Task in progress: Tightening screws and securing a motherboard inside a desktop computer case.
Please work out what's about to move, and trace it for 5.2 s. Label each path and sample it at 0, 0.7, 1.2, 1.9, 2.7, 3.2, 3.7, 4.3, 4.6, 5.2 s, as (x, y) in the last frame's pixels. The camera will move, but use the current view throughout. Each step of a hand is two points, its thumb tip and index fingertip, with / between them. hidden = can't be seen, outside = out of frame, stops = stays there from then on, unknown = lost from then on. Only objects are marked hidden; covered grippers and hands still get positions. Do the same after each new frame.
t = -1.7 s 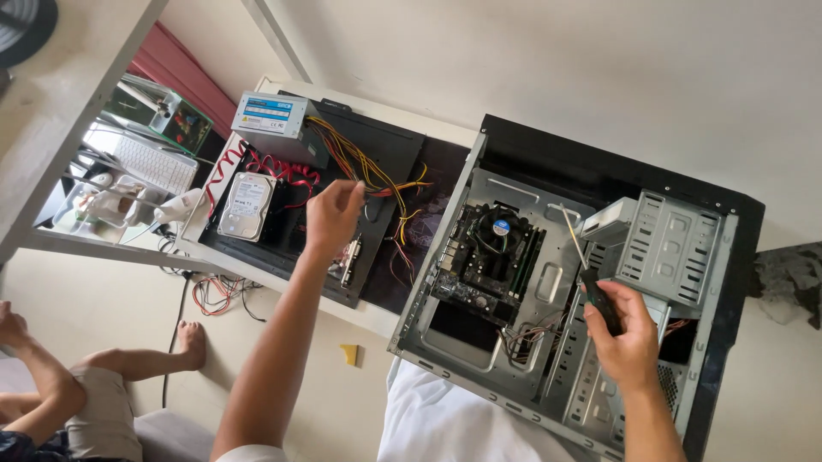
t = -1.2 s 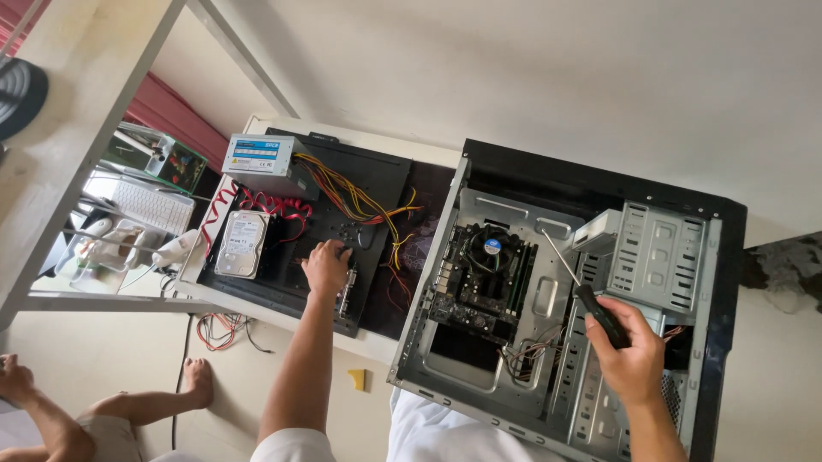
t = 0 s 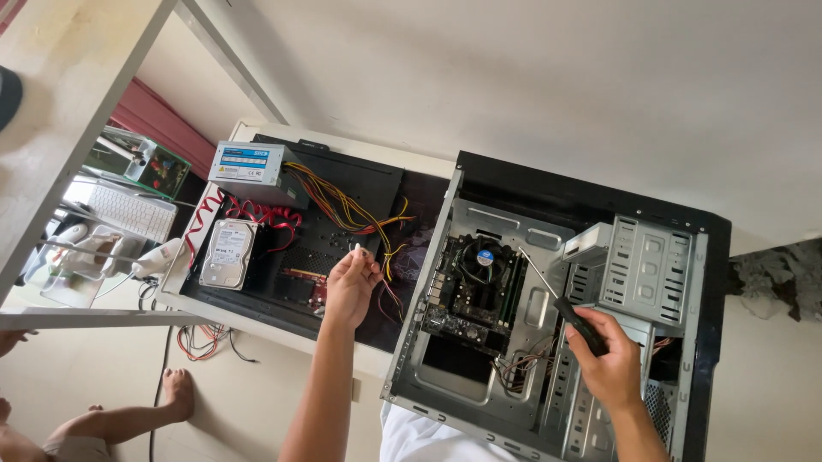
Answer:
screwdriver with black and green handle: (561, 302) (558, 303) (564, 299) (534, 331) (526, 323) (535, 325) (538, 323) (538, 309) (540, 306) (541, 303)
small metal screw: (357, 246) hidden hidden (465, 293) (462, 290) (473, 294) (479, 292) (473, 289) stops
left hand: (359, 250)/(366, 260) (378, 284)/(384, 288) (444, 296)/(447, 291) (459, 285)/(466, 293) (458, 285)/(462, 279) (456, 290)/(478, 295) (469, 291)/(476, 287) (465, 284)/(473, 281) stops
right hand: (569, 331)/(575, 312) (567, 329)/(572, 312) (569, 328)/(572, 311) (560, 358)/(552, 341) (552, 341)/(546, 333) (570, 325)/(555, 347) (570, 323)/(559, 351) (576, 322)/(563, 315) (578, 317)/(566, 310) (580, 316)/(568, 311)

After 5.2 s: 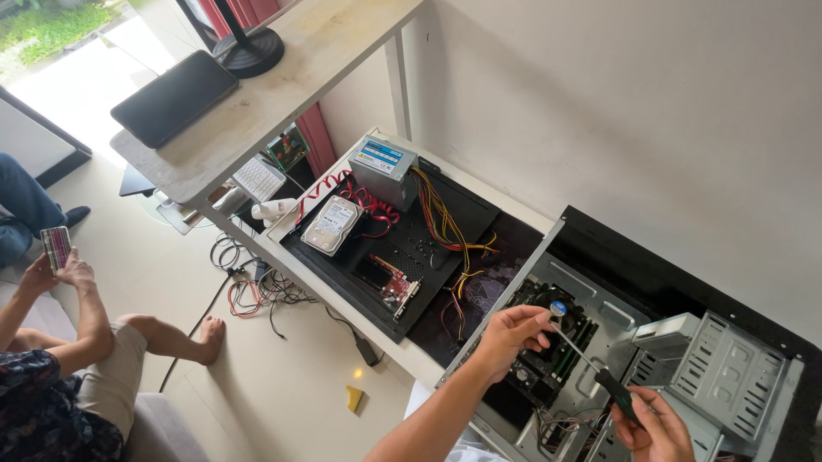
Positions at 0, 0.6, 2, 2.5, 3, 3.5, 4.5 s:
screwdriver with black and green handle: (600, 372) (635, 374) (638, 374) (631, 407) (632, 408) (631, 408) (539, 333)
small metal screw: (551, 323) (596, 322) (567, 314) (547, 384) (550, 386) (552, 387) hidden
left hand: (547, 317)/(552, 316) (568, 357)/(552, 326) (559, 338)/(551, 288) (558, 337)/(554, 290) (559, 336)/(556, 291) (560, 334)/(559, 292) (486, 361)/(490, 330)
right hand: (639, 398)/(627, 390) (671, 402)/(654, 393) (684, 401)/(673, 391) (690, 410)/(671, 401) (694, 412)/(673, 402) (694, 412)/(675, 403) (524, 332)/(531, 327)

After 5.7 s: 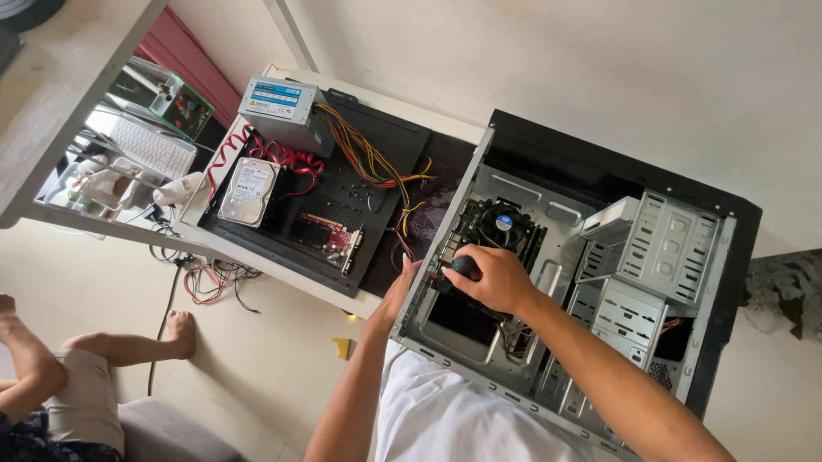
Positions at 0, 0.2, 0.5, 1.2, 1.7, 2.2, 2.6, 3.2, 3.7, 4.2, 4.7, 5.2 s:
left hand: (407, 251)/(435, 258) (406, 251)/(437, 258) (405, 252)/(435, 259) (412, 258)/(435, 257) (423, 281)/(431, 260) (426, 279)/(430, 253) (422, 278)/(429, 247) (419, 278)/(430, 243) (420, 279)/(431, 243) stops
right hand: (448, 273)/(455, 263) (444, 273)/(452, 264) (444, 275)/(452, 263) (452, 290)/(444, 277) (438, 279)/(448, 255) (442, 274)/(443, 257) (441, 285)/(445, 266) (449, 283)/(445, 265) (448, 279)/(447, 271) (449, 278)/(452, 263) (453, 274)/(447, 265) (461, 282)/(444, 258)

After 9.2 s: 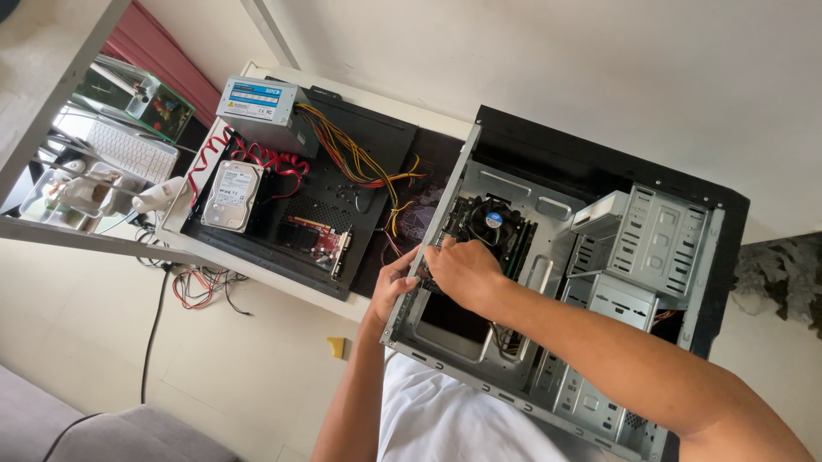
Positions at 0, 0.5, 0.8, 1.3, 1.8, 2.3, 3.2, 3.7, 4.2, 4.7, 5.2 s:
right hand: (451, 268)/(448, 263) (451, 281)/(450, 262) (457, 273)/(450, 265) (442, 278)/(438, 275) (445, 277)/(440, 271) (446, 270)/(442, 263) (433, 286)/(424, 265) (440, 276)/(436, 258) (443, 295)/(430, 271) (441, 274)/(438, 266) (432, 280)/(432, 270)

